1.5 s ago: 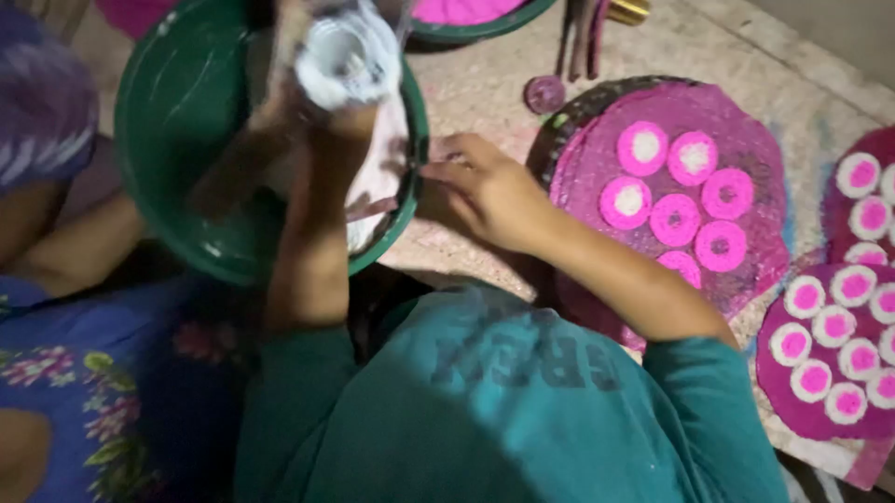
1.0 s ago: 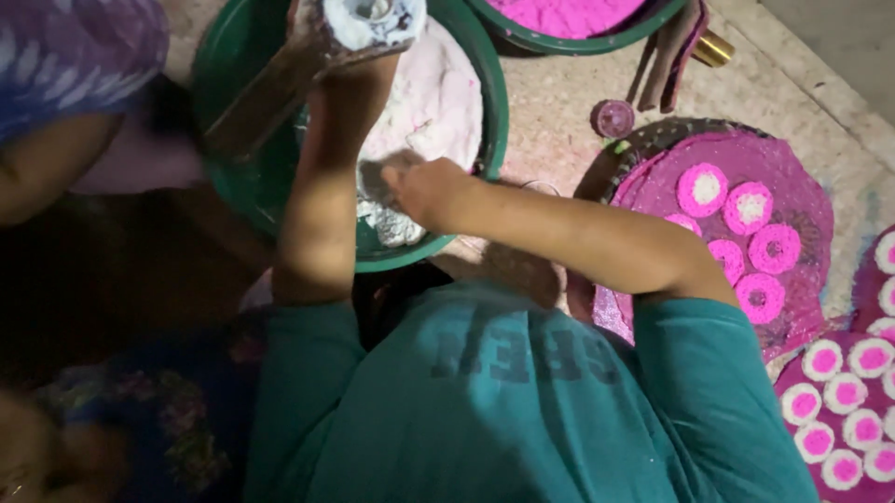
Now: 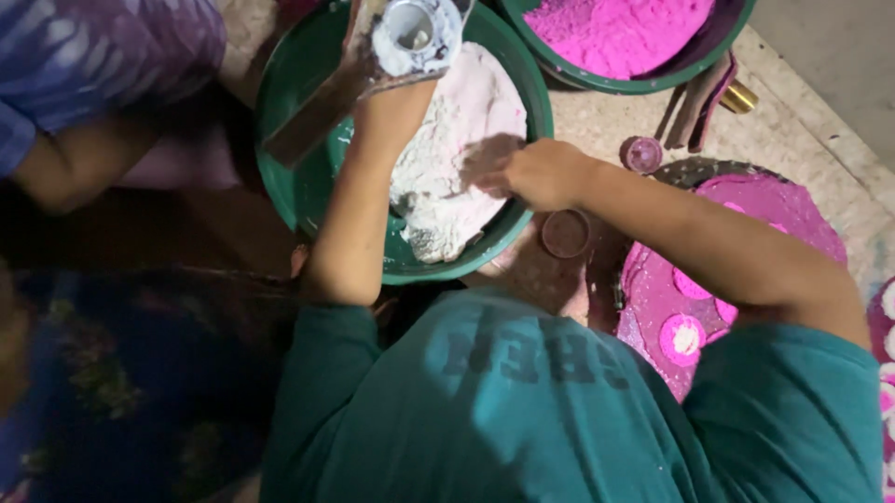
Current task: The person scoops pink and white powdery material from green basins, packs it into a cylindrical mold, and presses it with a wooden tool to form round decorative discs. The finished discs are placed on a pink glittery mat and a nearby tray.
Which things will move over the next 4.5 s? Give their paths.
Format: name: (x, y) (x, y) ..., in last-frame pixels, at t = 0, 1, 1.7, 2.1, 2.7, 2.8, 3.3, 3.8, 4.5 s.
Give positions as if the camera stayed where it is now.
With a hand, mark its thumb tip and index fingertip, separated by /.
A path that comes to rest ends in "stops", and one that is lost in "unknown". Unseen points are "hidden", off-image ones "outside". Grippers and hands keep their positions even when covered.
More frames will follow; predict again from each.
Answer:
wooden press with brass nozzle and white dough: (403, 45) (605, 165) (659, 204) (635, 131) (697, 138) (682, 130) (660, 158) (610, 172) (629, 154)
wooden spatula stick for white dough: (482, 175) (785, 266) (829, 285) (871, 268) (749, 217) (707, 230) (763, 250) (781, 273) (736, 218)
left hand: (439, 57)/(427, 23) (627, 196)/(638, 135) (670, 213)/(713, 136) (664, 140)/(672, 101) (694, 145)/(699, 82) (690, 135)/(684, 58) (668, 163)/(691, 105) (625, 204)/(630, 145) (633, 170)/(654, 128)
right hand: (514, 193)/(478, 182) (815, 310)/(800, 271) (824, 301)/(796, 263) (828, 306)/(832, 267) (721, 244)/(733, 210) (690, 251)/(701, 219) (754, 260)/(744, 238) (774, 298)/(771, 274) (714, 262)/(726, 222)

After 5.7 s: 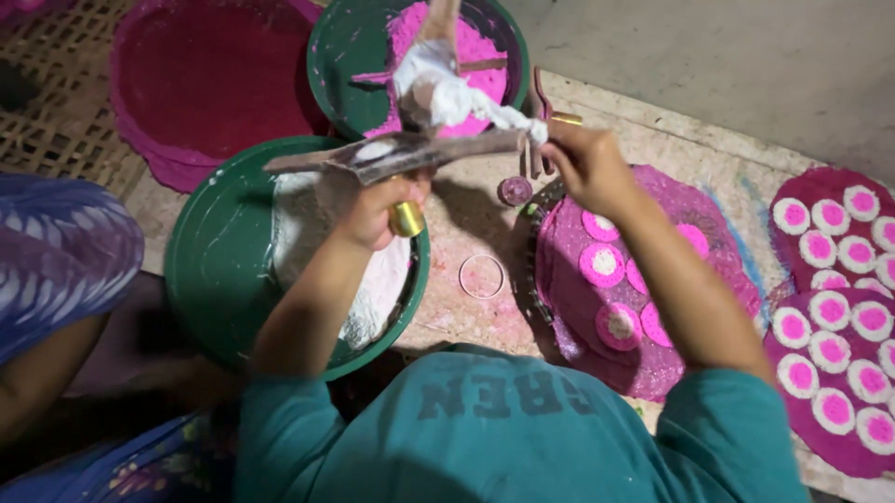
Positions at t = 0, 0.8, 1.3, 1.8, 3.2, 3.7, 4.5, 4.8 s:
wooden press with brass nozzle and white dough: (399, 142) (329, 143) (540, 259) (569, 284) (627, 310) (612, 297) (642, 314) (642, 314)
wooden spatula stick for white dough: (520, 124) (401, 237) (372, 287) stops
left hand: (412, 190)/(420, 184) (372, 178)/(378, 170) (514, 292)/(514, 245) (568, 287)/(575, 274) (573, 199)/(622, 196) (547, 209)/(573, 202) (581, 224)/(611, 216) (590, 223)/(617, 227)
right hand: (540, 147)/(532, 126) (432, 244)/(416, 227) (638, 216)/(680, 124) (606, 305)/(632, 238) (717, 355)/(634, 379) (674, 322)/(641, 354) (719, 345)/(670, 372) (699, 349)/(668, 382)

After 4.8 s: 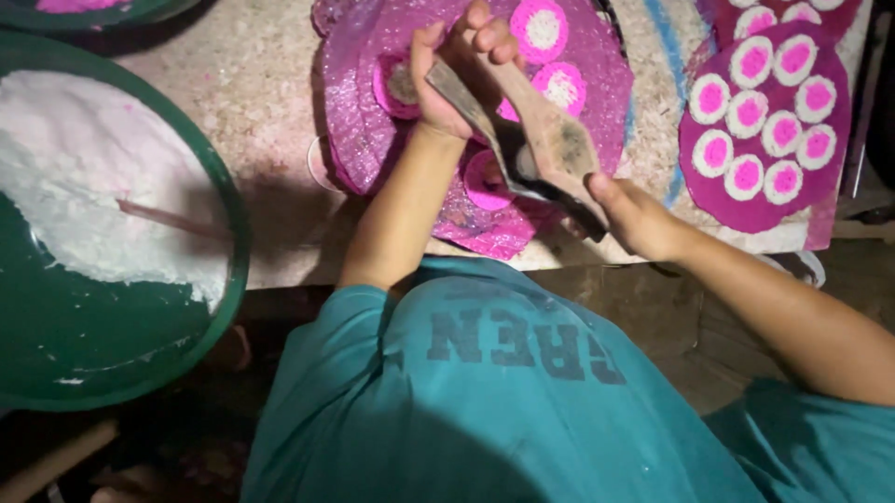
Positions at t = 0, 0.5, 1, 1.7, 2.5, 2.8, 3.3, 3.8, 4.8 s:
wooden press with brass nozzle and white dough: (534, 142) (547, 118) (537, 97) (594, 134) outside outside outside stops
pink mesh mat with white-centered pink discs: (489, 119) (489, 119) (489, 119) (489, 119) (489, 119) (489, 119) (500, 133) (659, 148) (766, 209)
left hand: (435, 31)/(474, 29) outside outside (522, 5)/(549, 19) (356, 19)/(362, 5) (331, 144)/(324, 122) (349, 147)/(340, 136) (434, 91)/(427, 92) (492, 9)/outside
right hand: (599, 178)/(571, 215) (621, 147)/(573, 154) (597, 123)/(587, 164) (642, 168)/(626, 205) (643, 9)/(666, 5) (591, 6)/(635, 0) (583, 80)/(594, 62) (691, 58)/(694, 56) (799, 158)/(821, 151)

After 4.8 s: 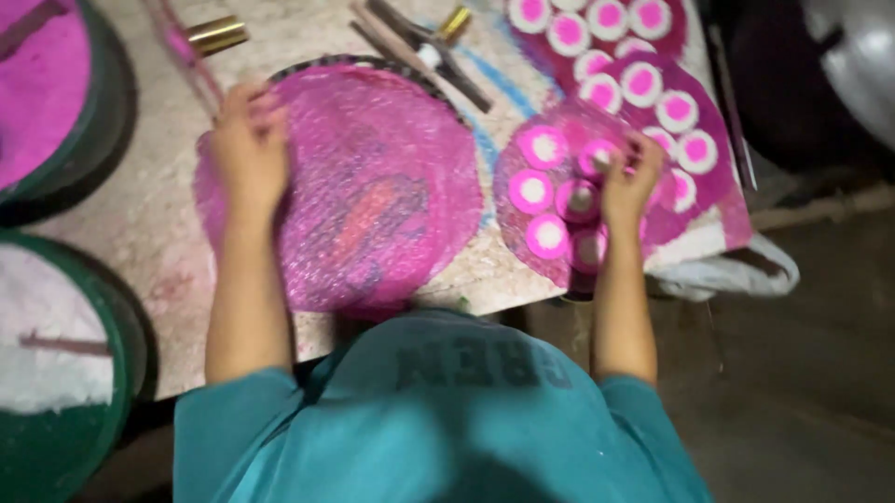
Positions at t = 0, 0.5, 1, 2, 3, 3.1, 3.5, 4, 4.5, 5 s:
wooden press with brass nozzle and pink dough: (186, 46) (186, 46) (202, 44) (369, 38) (352, 175) (305, 238) (294, 391) (289, 280) (212, 151) (129, 132)
pink mesh mat with white-centered pink discs: (578, 198) (527, 205) stops
thin round ring: hidden hidden (202, 278) (302, 210) stops
left hand: (282, 116)/(265, 93) (202, 284)/(180, 280) (184, 290)/(181, 292) (231, 233)/(198, 223) (317, 253)/(297, 188) (333, 286)/(343, 271) (294, 379)/(314, 366) (229, 310)/(283, 290) (206, 227)/(258, 159) (163, 156)/(193, 108)
right hand: (615, 147)/(630, 136) (237, 88)/(235, 57) (219, 53)/(226, 17) (389, 102)/(389, 69) (390, 250)/(397, 242) (373, 293)/(388, 259) (347, 386)/(364, 348) (416, 206)/(411, 207) (307, 234)/(303, 207) (210, 230)/(187, 221)

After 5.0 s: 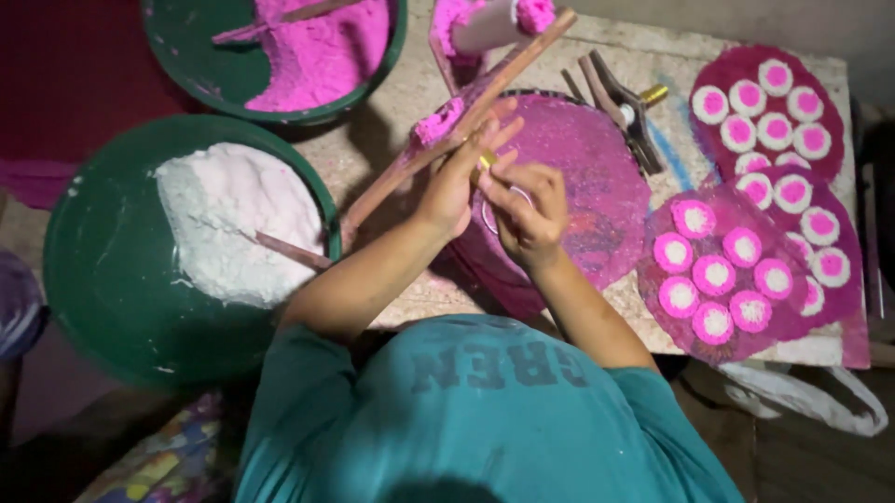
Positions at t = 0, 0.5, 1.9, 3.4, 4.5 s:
wooden press with brass nozzle and pink dough: (459, 105) (332, 99) (156, 29) (170, 28) (400, 128)
wooden spatula stick for pink dough: (287, 18) (287, 18) outside (266, 2) (474, 109)
left hand: (486, 129)/(504, 102) (370, 120)/(386, 104) (187, 36)/(194, 34) (182, 20)/(177, 22) (400, 125)/(391, 88)
right hand: (481, 197)/(485, 182) (355, 171)/(374, 139) (289, 7)/outside (343, 36)/(317, 31) (422, 129)/(421, 116)

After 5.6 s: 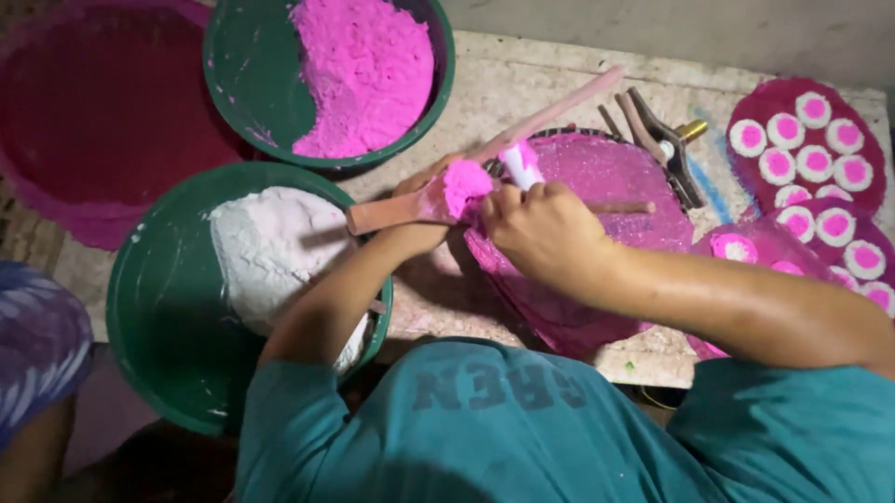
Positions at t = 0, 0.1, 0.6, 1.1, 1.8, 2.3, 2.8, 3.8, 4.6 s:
wooden press with brass nozzle and pink dough: (466, 186) (452, 184) (451, 167) (417, 126) (348, 102) (345, 91) (378, 122) (432, 149) (587, 234)
wooden spatula stick for pink dough: (587, 208) (585, 200) (582, 176) (472, 171) (488, 127) (485, 69) (471, 118) (414, 117) (414, 117)
left hand: (474, 193)/(468, 160) (462, 194)/(453, 159) (469, 175)/(455, 135) (435, 135)/(402, 88) (380, 135)/(378, 117) (356, 140)/(373, 111) (383, 176)/(384, 150) (422, 222)/(444, 199) (572, 268)/(577, 261)
right hand: (513, 211)/(509, 192) (540, 213)/(534, 199) (493, 185)/(493, 171) (488, 197)/(473, 158) (503, 158)/(491, 128) (512, 90)/(495, 53) (492, 145)/(487, 108) (499, 54)/outside (648, 268)/(670, 168)

